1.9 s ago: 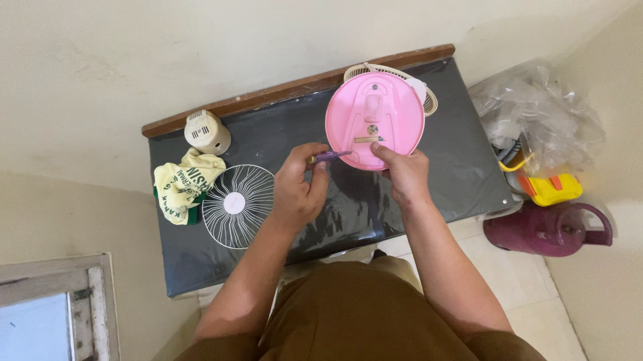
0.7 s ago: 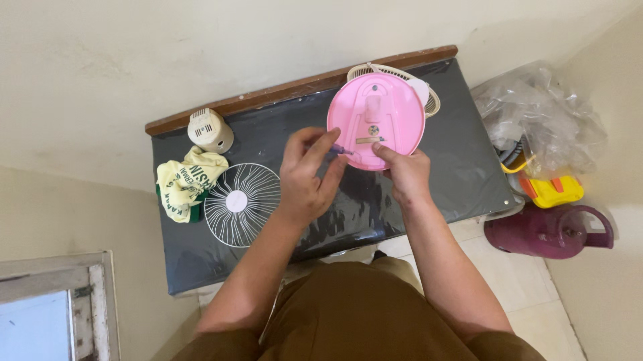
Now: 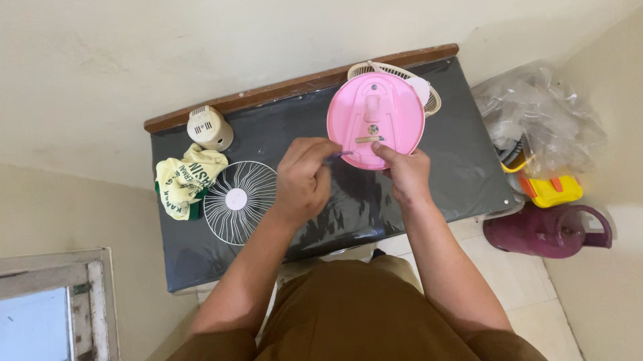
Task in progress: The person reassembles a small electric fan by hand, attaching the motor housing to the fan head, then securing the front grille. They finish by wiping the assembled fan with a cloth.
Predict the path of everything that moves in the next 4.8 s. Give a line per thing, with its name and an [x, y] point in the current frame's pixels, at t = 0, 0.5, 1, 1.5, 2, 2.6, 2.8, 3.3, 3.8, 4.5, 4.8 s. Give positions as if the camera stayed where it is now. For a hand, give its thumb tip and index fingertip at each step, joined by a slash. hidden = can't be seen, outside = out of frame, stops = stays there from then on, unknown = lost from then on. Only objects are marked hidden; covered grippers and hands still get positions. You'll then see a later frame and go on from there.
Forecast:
purple-handled screwdriver: [336, 155] [341, 157] [336, 162] [331, 162] [336, 161] [333, 161] [331, 161] [339, 157] [281, 147] [320, 169] [319, 175]
left hand: [327, 159]/[338, 142] [328, 170]/[333, 158] [338, 168]/[330, 157] [334, 170]/[322, 156] [331, 164]/[312, 167] [333, 164]/[323, 159] [336, 167]/[321, 149] [336, 164]/[315, 158] [282, 167]/[276, 157] [315, 183]/[307, 178] [266, 148]/[266, 144]
right hand: [377, 144]/[383, 140] [377, 144]/[383, 139] [375, 145]/[382, 142] [376, 145]/[381, 140] [374, 145]/[381, 141] [374, 145]/[379, 141] [373, 146]/[379, 141] [374, 145]/[379, 141] [385, 142]/[382, 140] [392, 141]/[387, 145] [396, 141]/[389, 146]

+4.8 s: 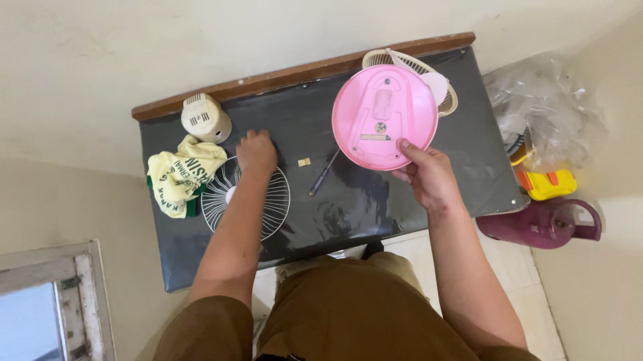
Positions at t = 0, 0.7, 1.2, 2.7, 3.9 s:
left hand: [264, 143]/[264, 139] [261, 147]/[262, 142] [375, 163]/[377, 154] [386, 158]/[388, 153] [315, 176]/[308, 175]
right hand: [405, 141]/[396, 145] [402, 139]/[390, 145] [397, 138]/[386, 142] [395, 139]/[386, 145] [390, 137]/[385, 137]

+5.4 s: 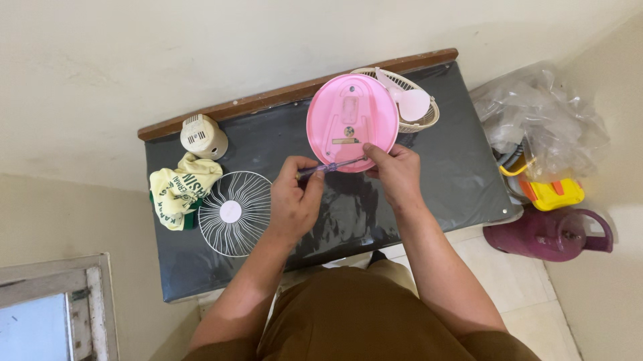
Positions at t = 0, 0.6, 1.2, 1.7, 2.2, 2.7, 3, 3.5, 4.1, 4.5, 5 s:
purple-handled screwdriver: [329, 166] [340, 163] [350, 166] [357, 163] [351, 163] [345, 163] [344, 163] [345, 166] [350, 167] [343, 175] [351, 173]
left hand: [319, 171]/[315, 167] [336, 167]/[327, 155] [342, 178]/[339, 170] [344, 176]/[348, 160] [352, 176]/[360, 169] [344, 167]/[341, 144] [334, 163]/[320, 169] [341, 170]/[328, 175] [341, 171]/[330, 178] [336, 183]/[324, 181] [335, 189]/[331, 186]

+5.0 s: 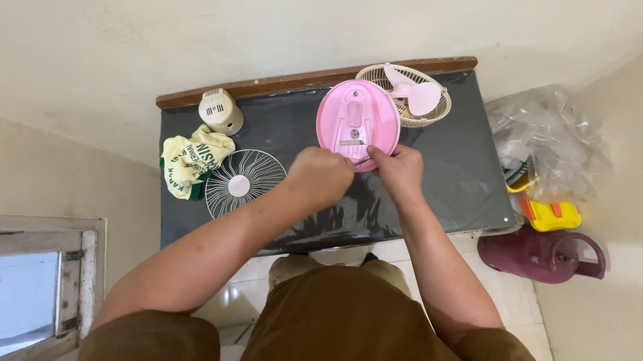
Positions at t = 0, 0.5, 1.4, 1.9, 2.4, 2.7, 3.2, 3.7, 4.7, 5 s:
small pink and cream electric fan: [375, 114] [372, 116] [372, 117] [371, 121] [364, 132] [367, 134] [367, 136] [377, 130] [391, 126] [389, 139]
purple-handled screwdriver: [360, 162] [359, 165] [343, 174] [334, 179] [301, 182] [301, 184] stops
left hand: [341, 178]/[337, 175] [338, 184]/[333, 185] [340, 191]/[336, 185] [330, 195]/[321, 196] [301, 204]/[300, 193] [311, 196]/[310, 187] [327, 122]/[321, 115] [335, 123]/[340, 117] [335, 107]/[341, 89] [334, 126]/[341, 105]
right hand: [370, 145]/[370, 150] [366, 153]/[367, 158] [364, 158]/[366, 158] [370, 165]/[373, 166] [369, 191]/[373, 191] [372, 200]/[378, 192] [404, 142]/[415, 137] [400, 144]/[408, 121] [423, 149]/[432, 137] [419, 168]/[418, 154]

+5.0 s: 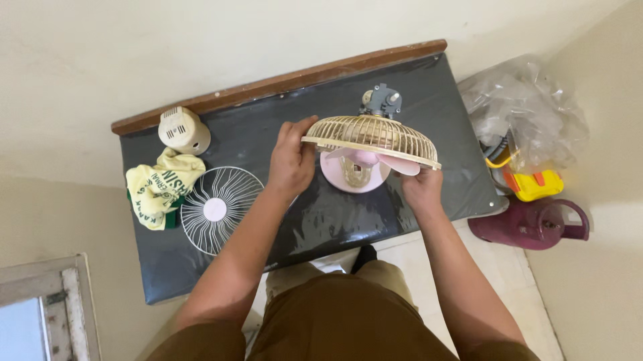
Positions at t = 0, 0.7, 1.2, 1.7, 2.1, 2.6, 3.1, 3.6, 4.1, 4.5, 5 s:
small pink and cream electric fan: [368, 142] [361, 163] [365, 132] [357, 137] [364, 135] [360, 134] [360, 134] [360, 130] [367, 138] [375, 130] [358, 131]
left hand: [309, 137]/[313, 115] [313, 165]/[313, 153] [311, 110]/[311, 115] [305, 115]/[297, 118] [309, 136]/[292, 116] [281, 174]/[286, 169] [342, 171]/[340, 165] [340, 171]/[344, 161] [343, 174]/[345, 165] [339, 173]/[347, 158] [303, 158]/[264, 125]
right hand: [403, 163]/[400, 149] [353, 208]/[357, 178] [357, 208]/[354, 176] [350, 209]/[352, 174] [349, 207]/[350, 175] [350, 206]/[350, 177] [349, 189]/[352, 174] [348, 178]/[350, 167] [351, 176]/[352, 168] [352, 177]/[360, 176] [475, 132]/[438, 116]

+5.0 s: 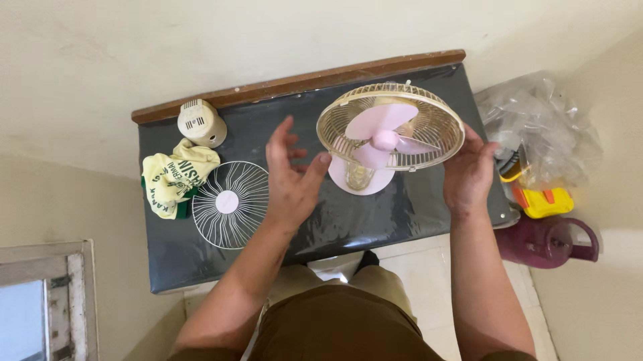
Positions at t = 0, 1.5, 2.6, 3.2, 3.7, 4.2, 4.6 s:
small pink and cream electric fan: [383, 136] [369, 123] [362, 112] [361, 113] [346, 121] [359, 119] [366, 125]
left hand: [327, 159]/[291, 123] [374, 78]/[354, 51] [316, 103]/[322, 95] [311, 93]/[315, 84] [297, 147]/[281, 147] [358, 164]/[350, 143] [355, 165]/[355, 156]
right hand: [497, 146]/[460, 127] [400, 162]/[410, 138] [391, 140]/[392, 124] [415, 137]/[433, 115] [381, 117]/[427, 57] [394, 122]/[417, 80] [405, 139]/[434, 114]

